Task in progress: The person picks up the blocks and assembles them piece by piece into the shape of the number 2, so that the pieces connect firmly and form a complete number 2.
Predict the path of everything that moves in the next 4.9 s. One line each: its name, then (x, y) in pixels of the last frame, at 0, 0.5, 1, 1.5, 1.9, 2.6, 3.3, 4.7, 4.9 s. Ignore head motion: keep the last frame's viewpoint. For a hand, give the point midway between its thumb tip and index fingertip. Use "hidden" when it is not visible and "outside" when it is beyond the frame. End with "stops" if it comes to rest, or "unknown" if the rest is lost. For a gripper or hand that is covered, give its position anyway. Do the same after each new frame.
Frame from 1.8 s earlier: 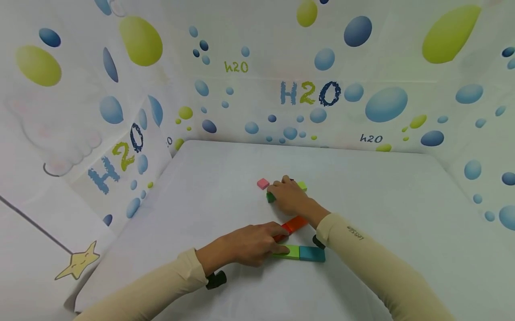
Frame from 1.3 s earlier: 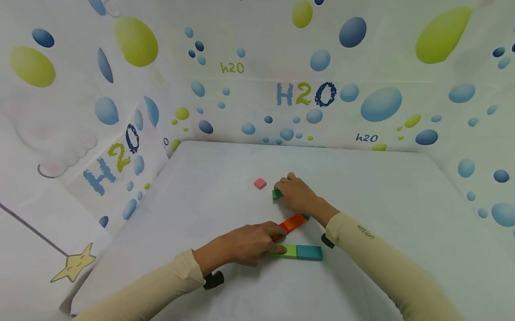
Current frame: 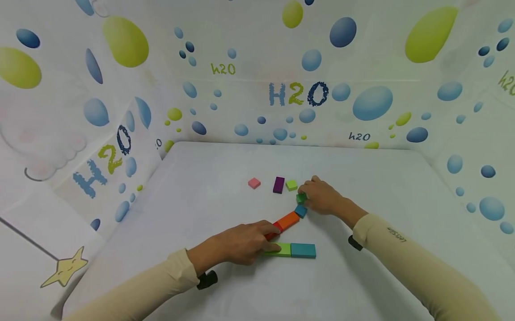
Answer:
small pink block: (254, 183) (254, 183) (254, 183) (254, 183) (254, 183) (254, 183) (253, 185) (289, 184) (295, 185)
right hand: (295, 200) (296, 200) (297, 200) (296, 203) (295, 203) (280, 193) (249, 183) (282, 185) (288, 187)

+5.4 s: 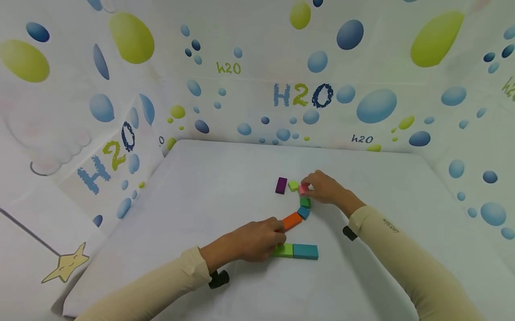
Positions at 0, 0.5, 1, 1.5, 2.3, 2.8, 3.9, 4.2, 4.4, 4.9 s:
small lime green block: (294, 185) (294, 185) (294, 185) (294, 185) (292, 186) (291, 185) (256, 200) stops
purple rectangular block: (281, 185) (281, 185) (281, 185) (281, 185) (281, 185) (281, 185) (255, 186) (257, 186) (258, 186) (265, 185)
right hand: (296, 191) (297, 192) (296, 193) (296, 191) (285, 183) (287, 183) (251, 196) (250, 186) (255, 184) (263, 185)

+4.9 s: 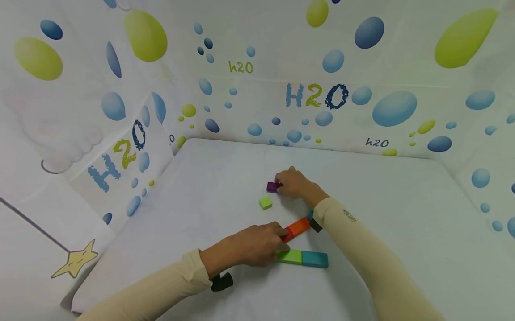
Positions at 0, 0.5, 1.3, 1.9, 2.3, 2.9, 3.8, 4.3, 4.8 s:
small lime green block: (266, 202) (266, 202) (266, 202) (266, 202) (266, 202) (266, 202) (264, 205) (266, 203) (275, 195)
purple rectangular block: (274, 187) (288, 185) (294, 190) stops
left hand: (276, 255) (276, 255) (276, 255) (276, 255) (277, 258) (273, 226) (258, 203) (257, 205) (266, 196)
right hand: (272, 188) (286, 186) (291, 192) (291, 190) (299, 190) (301, 238) stops

